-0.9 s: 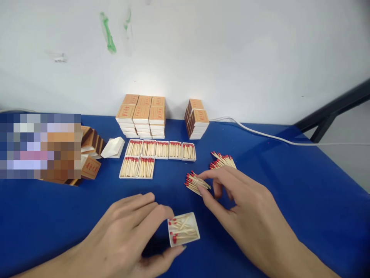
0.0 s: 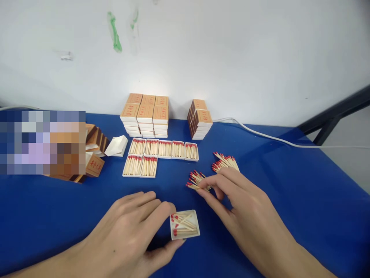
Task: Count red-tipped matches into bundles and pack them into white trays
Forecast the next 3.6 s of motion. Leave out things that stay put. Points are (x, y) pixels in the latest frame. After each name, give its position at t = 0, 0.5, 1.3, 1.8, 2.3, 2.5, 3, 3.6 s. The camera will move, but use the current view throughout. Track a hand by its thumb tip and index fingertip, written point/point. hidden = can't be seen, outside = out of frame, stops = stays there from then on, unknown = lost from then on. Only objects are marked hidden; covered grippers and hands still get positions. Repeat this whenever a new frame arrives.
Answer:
white match tray: (185, 225) (183, 216) (183, 220) (185, 220) (187, 228) (188, 229) (188, 231) (187, 232)
small bunch of red-tipped matches: (184, 230) (183, 221) (182, 226) (183, 226) (185, 234) (185, 234) (185, 237) (186, 239)
small bunch of red-tipped matches: (195, 186) (197, 184) (183, 211) (185, 212) (189, 220) (190, 221) (190, 223) (185, 226)
left hand: (178, 226)/(175, 217) (174, 218)/(174, 210) (177, 220)/(175, 211) (178, 222)/(174, 214) (182, 231)/(178, 218) (184, 233)/(181, 217) (184, 237)/(181, 218) (184, 238)/(180, 220)
right hand: (201, 186)/(201, 192) (201, 184)/(202, 190) (189, 207)/(189, 214) (190, 208)/(188, 209) (194, 216)/(189, 225) (197, 221)/(191, 230) (200, 222)/(199, 238) (203, 224)/(206, 243)

